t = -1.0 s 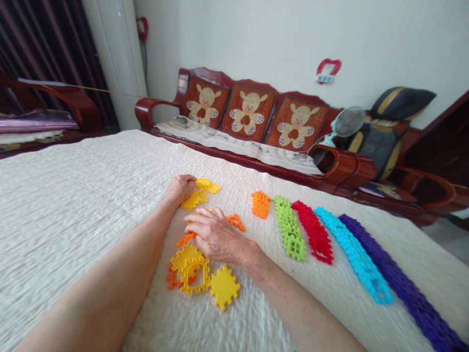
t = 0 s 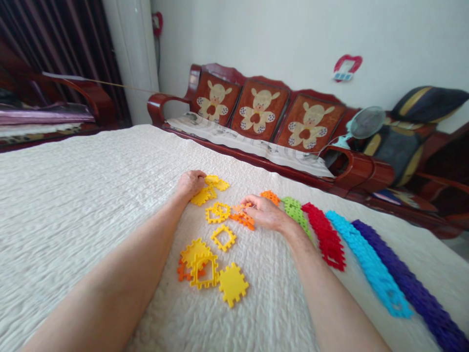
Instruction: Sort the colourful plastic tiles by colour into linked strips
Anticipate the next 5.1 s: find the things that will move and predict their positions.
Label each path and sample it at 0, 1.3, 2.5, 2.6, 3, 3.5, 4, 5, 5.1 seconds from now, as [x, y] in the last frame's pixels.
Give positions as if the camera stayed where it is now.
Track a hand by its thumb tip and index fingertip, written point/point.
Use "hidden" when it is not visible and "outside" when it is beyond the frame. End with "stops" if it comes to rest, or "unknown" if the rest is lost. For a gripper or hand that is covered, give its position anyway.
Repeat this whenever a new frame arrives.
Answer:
orange square frame tile: [186, 268] [186, 268] [186, 268] [186, 268] [186, 268] [186, 268] [186, 268] [193, 249] [205, 231]
orange triangular tile: [244, 221] [267, 209] [265, 211] [264, 211] [269, 214] stops
yellow square frame tile: [204, 272] [204, 272] [204, 272] [204, 272] [204, 272] [203, 272] [211, 256] [208, 240] [208, 239]
yellow solid square tile: [196, 254] [196, 254] [196, 254] [196, 254] [196, 254] [197, 254] [206, 247] [205, 234] [205, 233]
right hand: [247, 210]/[241, 209] [266, 215]/[266, 209] [265, 217]/[265, 208] [267, 217]/[265, 207] [217, 225]/[215, 204] [200, 272]/[185, 241] [206, 273]/[198, 242] [203, 243]/[189, 244] [216, 224]/[201, 224]

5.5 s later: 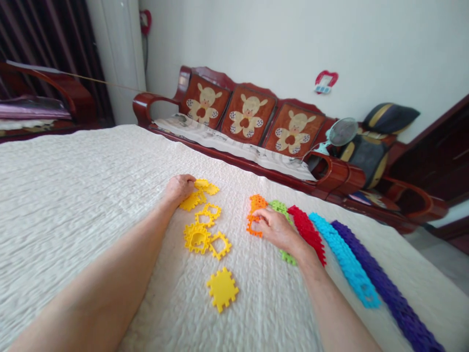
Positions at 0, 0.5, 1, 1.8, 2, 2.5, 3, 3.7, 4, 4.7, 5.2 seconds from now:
orange square frame tile: [256, 225] [251, 239] [251, 239] [251, 238] [251, 234] [262, 234] [259, 234] [259, 215] hidden hidden hidden
orange triangular tile: [258, 217] [258, 216] [256, 216] [237, 218] [237, 218] [237, 218] [237, 218] [237, 218] [235, 216] [245, 214] [254, 219]
right hand: [261, 221]/[252, 220] [261, 221]/[265, 216] [263, 221]/[264, 218] [249, 237]/[252, 229] [255, 246]/[253, 239] [266, 228]/[263, 230] [261, 242]/[262, 237] [260, 221]/[258, 213] [242, 221]/[235, 209] [249, 220]/[241, 212] [262, 221]/[252, 215]

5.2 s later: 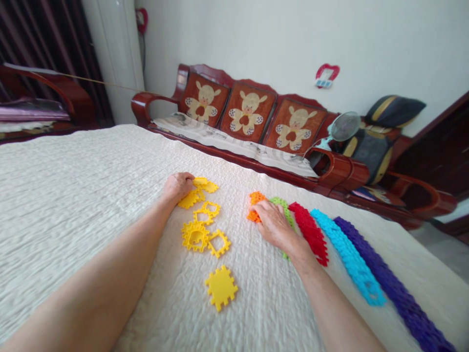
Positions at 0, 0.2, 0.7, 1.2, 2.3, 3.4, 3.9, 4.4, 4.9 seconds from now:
yellow solid square tile: [193, 232] [193, 232] [193, 232] [193, 232] [193, 232] [193, 232] [193, 232] [190, 234] [197, 220]
yellow solid square tile: [191, 198] [191, 198] [192, 204] [195, 210] [192, 216] [192, 217] [192, 217] [192, 214] [183, 205]
yellow solid square tile: [207, 185] [207, 185] [208, 185] [217, 200] [215, 204] stops
yellow cutout tile: [211, 208] [211, 208] [211, 208] hidden [220, 220] [221, 222] [223, 218] [232, 215] [233, 215]
left hand: [189, 180]/[193, 179] [188, 180]/[193, 179] [205, 185]/[205, 175] [218, 197]/[220, 193] [208, 171]/[213, 177] [179, 208]/[193, 205] [179, 211]/[194, 208] [198, 220]/[200, 206] [188, 206]/[192, 202]
right hand: [261, 219]/[251, 213] [252, 218]/[238, 208] [217, 235]/[211, 219] [219, 235]/[218, 211] [226, 225]/[225, 208] [226, 233]/[217, 224] [226, 224]/[218, 220] [233, 220]/[229, 210] [232, 218]/[227, 212]

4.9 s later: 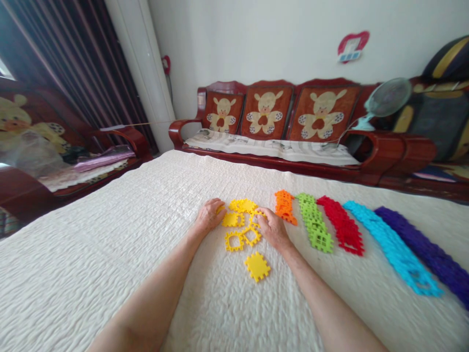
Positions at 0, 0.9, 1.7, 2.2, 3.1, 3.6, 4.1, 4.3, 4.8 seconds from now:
yellow solid square tile: [232, 220] [231, 219] [219, 206] [218, 204] [219, 203] [228, 208] [232, 209] stops
left hand: [223, 209]/[225, 206] [233, 228]/[235, 212] [224, 210]/[224, 203] [224, 208]/[222, 201] [226, 207]/[221, 201] [233, 215]/[230, 199] [234, 216]/[235, 201] stops

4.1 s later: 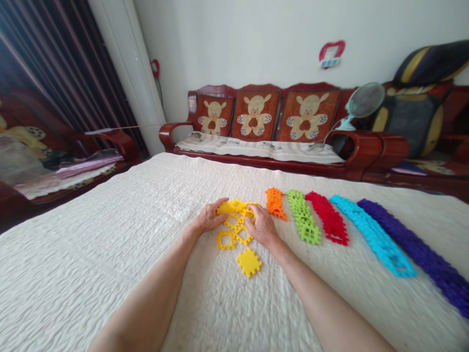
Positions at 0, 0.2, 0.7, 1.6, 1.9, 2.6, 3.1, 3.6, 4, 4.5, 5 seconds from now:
yellow cutout tile: [249, 210] [249, 211] [250, 213] [251, 217] [247, 215] [247, 219] [246, 219] [246, 219] [246, 217] [245, 218] [242, 219]

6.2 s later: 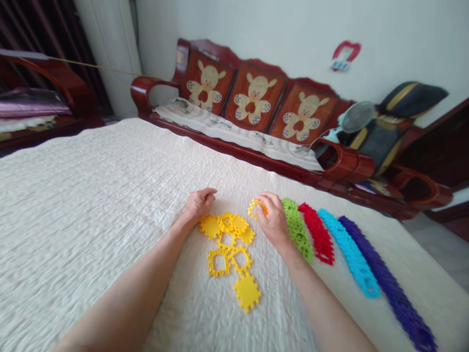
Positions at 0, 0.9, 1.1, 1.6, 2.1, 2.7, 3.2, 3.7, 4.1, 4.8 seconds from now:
yellow solid square tile: [239, 224] [239, 224] [239, 224] [239, 225] [236, 220] [240, 212] [255, 194] stops
yellow cutout tile: [256, 208] [253, 192] [252, 191] [255, 194] [255, 194] [255, 194] hidden hidden hidden hidden
yellow solid square tile: [247, 235] [247, 235] [247, 235] [247, 235] [247, 235] [247, 235] [247, 235] [247, 235] [246, 227] [249, 221]
right hand: [260, 205]/[254, 199] [255, 189]/[251, 188] [256, 189]/[252, 187] [240, 238]/[234, 217] [241, 225]/[235, 218] [241, 218]/[235, 207] [256, 201]/[252, 191] [256, 195]/[254, 186] [246, 230]/[240, 215] [248, 226]/[240, 224]

